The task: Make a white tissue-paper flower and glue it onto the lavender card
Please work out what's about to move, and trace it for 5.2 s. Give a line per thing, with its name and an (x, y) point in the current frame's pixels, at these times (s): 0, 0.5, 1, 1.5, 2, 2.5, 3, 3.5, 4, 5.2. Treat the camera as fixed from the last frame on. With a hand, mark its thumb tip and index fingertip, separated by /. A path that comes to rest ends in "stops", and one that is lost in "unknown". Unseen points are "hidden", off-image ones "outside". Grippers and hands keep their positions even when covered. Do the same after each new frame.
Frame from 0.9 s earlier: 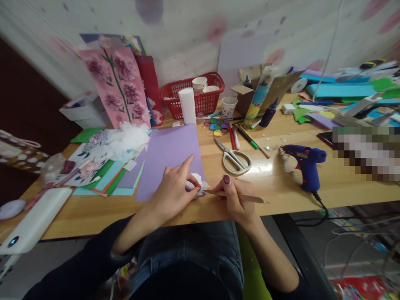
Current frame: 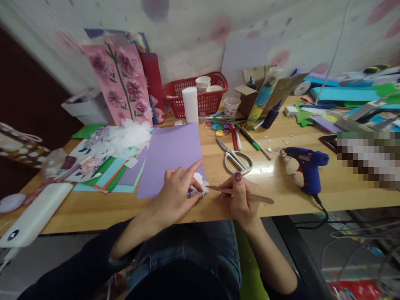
pointed wooden craft stick: (241, 194) (237, 189) (234, 188) (229, 186) (237, 187) (239, 187) (238, 186) (239, 187) (246, 199) (237, 191)
small white tissue square: (132, 163) (132, 163) (132, 163) (132, 163) (131, 162) (131, 161) (132, 160) (161, 156) (202, 185) (202, 189)
left hand: (201, 191)/(203, 164) (192, 192)/(198, 181) (186, 187)/(190, 189) (178, 184)/(182, 185) (136, 159)/(147, 157) (129, 162)/(127, 164) (127, 158)/(132, 161) (158, 158)/(162, 156) (201, 179)/(208, 183) (203, 180)/(205, 184)
right hand: (235, 176)/(220, 192) (232, 170)/(218, 187) (228, 170)/(216, 189) (222, 170)/(214, 190) (238, 169)/(221, 186) (238, 170)/(224, 185) (235, 168)/(224, 184) (244, 170)/(225, 183) (246, 179)/(227, 196) (231, 173)/(218, 191)

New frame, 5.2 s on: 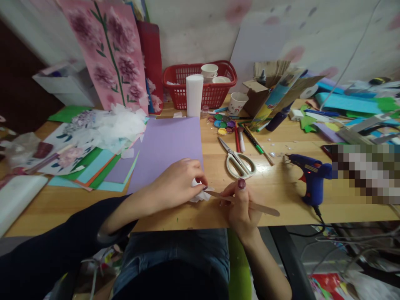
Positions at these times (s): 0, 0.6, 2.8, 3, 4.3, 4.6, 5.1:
pointed wooden craft stick: (242, 203) (234, 198) (232, 198) (231, 196) hidden (236, 197) (228, 191)
small white tissue square: (127, 153) (127, 153) (127, 153) (125, 149) (202, 189) (200, 189) hidden
left hand: (203, 184)/(205, 188) (192, 179)/(199, 177) (125, 149)/(126, 149) (122, 145)/(122, 147) (199, 182)/(208, 170) (197, 180)/(206, 170) (179, 199)/(181, 169)
right hand: (238, 182)/(220, 199) (228, 178)/(215, 196) (245, 181)/(230, 201) (247, 182)/(230, 201) unknown

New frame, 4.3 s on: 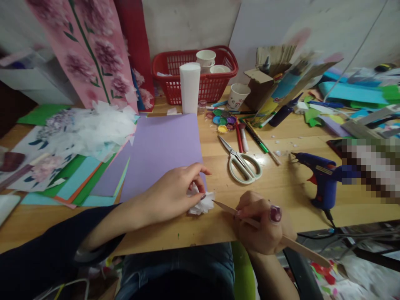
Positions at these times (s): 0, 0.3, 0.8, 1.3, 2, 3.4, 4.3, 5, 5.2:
pointed wooden craft stick: hidden (246, 213) (237, 207) (262, 220) (237, 208) (230, 198) hidden hidden (251, 274)
left hand: (201, 192)/(210, 177) (198, 191)/(208, 179) (179, 212)/(179, 177) (180, 211)/(180, 179) (170, 211)/(179, 195) (169, 211)/(178, 196) (119, 180)/(128, 179) (100, 156)/(100, 156) (100, 157)/(101, 158)

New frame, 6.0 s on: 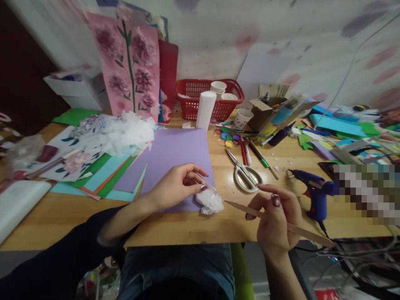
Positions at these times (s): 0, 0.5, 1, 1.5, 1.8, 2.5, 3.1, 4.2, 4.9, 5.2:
pointed wooden craft stick: (279, 223) (263, 223) (261, 206) (260, 204) (258, 206) (263, 207) (255, 207) (250, 208) (254, 209) (255, 211)
small white tissue square: (207, 196) (212, 196) (212, 189) (211, 196) (210, 197) (210, 199) (208, 200) (200, 194) (210, 203) (211, 205)
left hand: (205, 188)/(206, 178) (208, 191)/(209, 183) (209, 184)/(210, 174) (210, 195)/(214, 183) (212, 195)/(213, 184) (208, 197)/(211, 178) (208, 201)/(212, 176) (198, 190)/(199, 170) (202, 201)/(208, 178) (203, 203)/(208, 180)
right hand: (273, 196)/(259, 189) (253, 198)/(245, 190) (255, 185)/(249, 177) (253, 183)/(245, 177) (251, 183)/(243, 179) (263, 184)/(254, 178) (254, 184)/(243, 179) (241, 190)/(233, 182) stops

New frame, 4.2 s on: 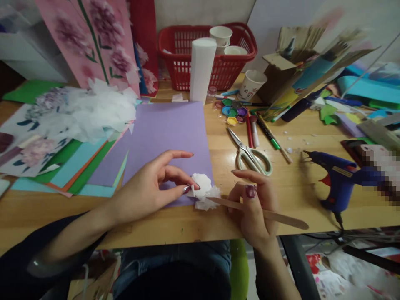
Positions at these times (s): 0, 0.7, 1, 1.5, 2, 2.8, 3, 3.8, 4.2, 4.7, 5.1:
pointed wooden craft stick: (258, 212) (262, 212) (264, 214) (265, 215) (268, 218) (255, 217) (253, 216) (263, 217) (275, 224) (265, 221) (260, 220)
small white tissue square: (192, 190) (204, 200) (206, 202) (208, 203) (210, 205) (208, 205) (206, 204) hidden hidden hidden hidden
left hand: (189, 186)/(190, 158) (195, 195)/(202, 167) (196, 198)/(202, 171) (197, 200)/(205, 175) (198, 205)/(211, 183) (198, 209)/(207, 194) (194, 209)/(205, 193) (147, 191)/(155, 187) (94, 161)/(103, 148) (39, 120)/(43, 117) (92, 128)/(92, 121)
right hand: (247, 187)/(235, 175) (247, 186)/(235, 176) (248, 187)/(236, 177) (249, 188)/(236, 177) (256, 189)/(242, 178) (230, 192)/(222, 175) (229, 193)/(222, 177) (252, 187)/(240, 175) (266, 191)/(249, 179) (278, 199)/(256, 182) (278, 199)/(256, 183)

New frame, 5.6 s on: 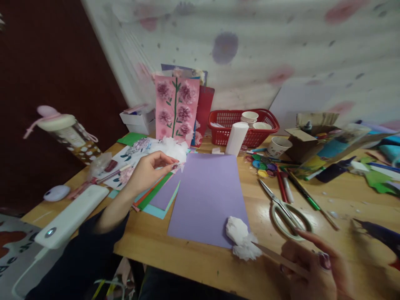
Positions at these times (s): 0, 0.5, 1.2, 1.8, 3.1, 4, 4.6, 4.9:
pointed wooden craft stick: (303, 272) (306, 267) (309, 266) (315, 273) (310, 271) (301, 276) (330, 293) (324, 286)
small white tissue square: (176, 167) (241, 231) (244, 239) (244, 246) (238, 236) (246, 249) (252, 249) (253, 249)
left hand: (175, 165)/(170, 166) (239, 227)/(240, 213) (244, 234)/(244, 219) (241, 237)/(248, 220) (231, 232)/(237, 227) (238, 241)/(244, 216) (241, 244)/(256, 228) (241, 249)/(256, 235)
right hand: (320, 250)/(297, 233) (307, 240)/(286, 221) (312, 238)/(291, 223) (317, 243)/(295, 229) (304, 239)/(289, 227) (284, 243)/(267, 228) (314, 252)/(296, 239) (306, 246)/(289, 234)

